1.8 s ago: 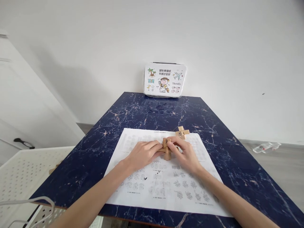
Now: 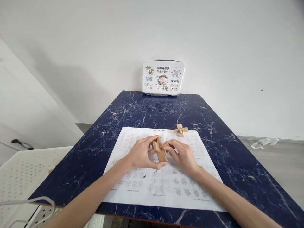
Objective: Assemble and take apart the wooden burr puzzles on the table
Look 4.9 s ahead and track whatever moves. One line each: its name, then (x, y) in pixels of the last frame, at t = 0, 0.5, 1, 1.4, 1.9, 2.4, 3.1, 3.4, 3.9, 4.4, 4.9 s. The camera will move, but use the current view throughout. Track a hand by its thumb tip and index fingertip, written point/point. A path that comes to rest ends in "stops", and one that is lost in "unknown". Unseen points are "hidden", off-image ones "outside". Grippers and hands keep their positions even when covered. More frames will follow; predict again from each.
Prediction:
brown wooden puzzle piece with closed slot: (159, 148) (159, 147) (158, 149) (156, 148) (160, 150) (157, 147) (151, 138) (155, 141) (157, 147) (157, 148) (156, 149)
brown notched wooden puzzle piece: (156, 148) (156, 146) (154, 148) (154, 150) (158, 150) (163, 146) stops
brown notched wooden puzzle piece: (161, 151) (159, 151) (157, 150) (156, 144) (158, 144) (155, 144) (150, 135) (153, 140) (157, 144) stops
left hand: (163, 165)/(162, 139) (161, 163)/(162, 139) (157, 160)/(159, 140) (158, 157)/(159, 133) (164, 159)/(163, 133) (161, 154)/(159, 132) (154, 144)/(148, 124) (158, 150)/(154, 128) (160, 159)/(159, 133) (160, 156)/(158, 132) (160, 154)/(159, 134)
right hand: (166, 146)/(163, 150) (165, 146)/(163, 151) (164, 148)/(160, 151) (163, 150)/(160, 146) (157, 160)/(160, 133) (162, 153)/(165, 131) (161, 156)/(163, 134) (163, 149)/(163, 132) (165, 145)/(163, 146) (166, 146)/(163, 148) (166, 146)/(163, 149)

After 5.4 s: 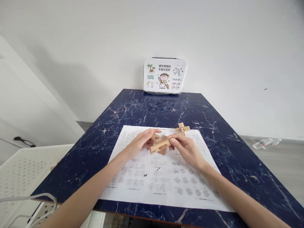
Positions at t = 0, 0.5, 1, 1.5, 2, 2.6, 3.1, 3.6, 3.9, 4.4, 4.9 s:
brown wooden puzzle piece with closed slot: (160, 146) (158, 149) (159, 154) (160, 158) (163, 159) (174, 147) (170, 150) (169, 151) (162, 150) (157, 144) (134, 129)
brown notched wooden puzzle piece: (163, 144) (163, 144) (163, 144) (163, 144) (163, 144) (163, 144) (163, 144) (162, 146) (156, 149) (152, 146) (139, 138)
brown notched wooden puzzle piece: (155, 139) (155, 143) (155, 145) (156, 146) (156, 146) (148, 142) (148, 146) hidden hidden hidden hidden
left hand: (156, 133)/(162, 134) (158, 134)/(159, 138) (159, 138)/(161, 141) (158, 138)/(161, 142) (156, 135)/(159, 138) (151, 130)/(153, 135) (148, 135)/(149, 137) (166, 157)/(164, 140) (168, 165)/(166, 137) (164, 151)/(162, 138) (140, 130)/(135, 125)
right hand: (171, 140)/(167, 143) (170, 142)/(167, 147) (160, 161)/(156, 151) (160, 161)/(154, 159) (162, 164)/(157, 161) (172, 135)/(181, 145) (168, 140)/(169, 142) (168, 141)/(168, 140) (167, 142)/(162, 139) (166, 143)/(162, 138) (166, 144)/(162, 141)

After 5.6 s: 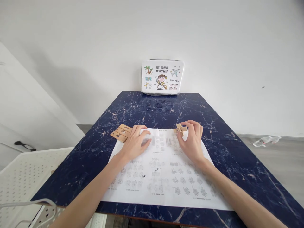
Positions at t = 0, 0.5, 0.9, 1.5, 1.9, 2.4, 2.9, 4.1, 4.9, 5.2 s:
pale wooden puzzle piece: (180, 129) (179, 129) (164, 136) (158, 142) (161, 145) (159, 141) (159, 143) (160, 147) (146, 134) (145, 133)
pale wooden puzzle piece: (184, 129) (182, 129) (168, 135) (158, 144) (158, 148) (161, 140) (160, 142) (157, 146) (162, 137) (158, 140)
pale wooden puzzle piece: (181, 130) (179, 130) (163, 137) (160, 141) (163, 147) (162, 141) (162, 142) (164, 144) (166, 134) (161, 140)
left hand: (150, 139)/(150, 136) (151, 141)/(152, 141) (159, 147)/(157, 134) (160, 155)/(162, 132) (159, 159)/(164, 134) (161, 150)/(162, 134) (162, 152)/(161, 138) (163, 158)/(165, 138) (150, 139)/(146, 127) (161, 151)/(163, 137)
right hand: (180, 131)/(180, 126) (181, 129)/(181, 129) (169, 137)/(168, 135) (169, 141)/(163, 137) (165, 143)/(159, 141) (164, 142)/(162, 140) (164, 145)/(160, 142) (163, 145)/(166, 154) (168, 135)/(171, 144) (164, 139)/(168, 148)

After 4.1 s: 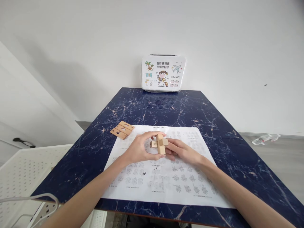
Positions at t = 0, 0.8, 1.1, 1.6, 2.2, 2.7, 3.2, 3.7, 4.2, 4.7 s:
pale wooden puzzle piece: (161, 144) (146, 132) (145, 130) (144, 128) (144, 128) (144, 128) (144, 128) (150, 136) (151, 139) hidden
pale wooden puzzle piece: (157, 144) (162, 134) (158, 138) (161, 141) (160, 144) (158, 141) (165, 133) (162, 135) (154, 139) (149, 141)
pale wooden puzzle piece: (165, 142) (167, 131) (161, 137) (158, 137) (158, 139) (143, 126) (141, 132) hidden hidden hidden
left hand: (163, 156)/(166, 136) (150, 136)/(146, 125) (162, 149)/(164, 134) (160, 141)/(159, 141) (160, 143)/(159, 142) (146, 125)/(145, 129) (144, 129)/(142, 126) (156, 142)/(154, 128) (160, 149)/(160, 132) (154, 145)/(151, 131)
right hand: (164, 142)/(167, 151) (169, 132)/(171, 142) (165, 137)/(168, 146) (163, 141)/(163, 147) (163, 140)/(169, 151) (164, 140)/(170, 148) (168, 136)/(167, 134) (165, 142)/(162, 134) (162, 148)/(155, 139) (163, 146)/(158, 140)

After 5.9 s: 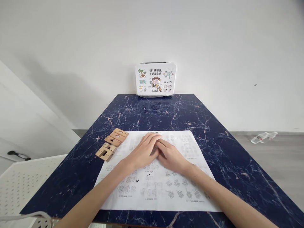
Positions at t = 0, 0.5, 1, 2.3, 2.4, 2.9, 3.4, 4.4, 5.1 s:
left hand: (157, 149)/(163, 138) (158, 149)/(163, 141) (156, 148)/(162, 142) (154, 148)/(161, 142) (154, 148)/(161, 143) (154, 148)/(161, 142) (154, 148)/(161, 143) (152, 145)/(149, 134) (138, 135)/(124, 127)

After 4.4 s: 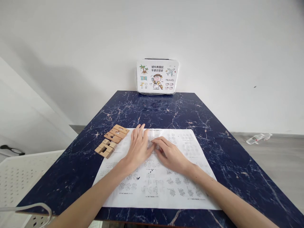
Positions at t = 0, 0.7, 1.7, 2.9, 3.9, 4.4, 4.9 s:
brown wooden puzzle piece with closed slot: (122, 129) hidden (139, 129) (157, 143) (160, 140) (161, 137) (162, 134)
brown notched wooden puzzle piece: (117, 133) hidden (135, 131) (151, 144) stops
brown notched wooden puzzle piece: (113, 137) (109, 136) (129, 133) hidden (147, 138) (148, 131) (154, 134)
left hand: (152, 142)/(150, 131) (138, 132)/(124, 124) (152, 142)/(150, 131) (159, 149)/(160, 133) (149, 135)/(144, 140) (148, 131)/(148, 135) (153, 130)/(149, 140)
right hand: (159, 150)/(151, 143) (159, 150)/(151, 143) (158, 150)/(151, 145) (163, 142)/(159, 137) (157, 147)/(161, 133) (158, 143)/(163, 129) (160, 144)/(165, 127)

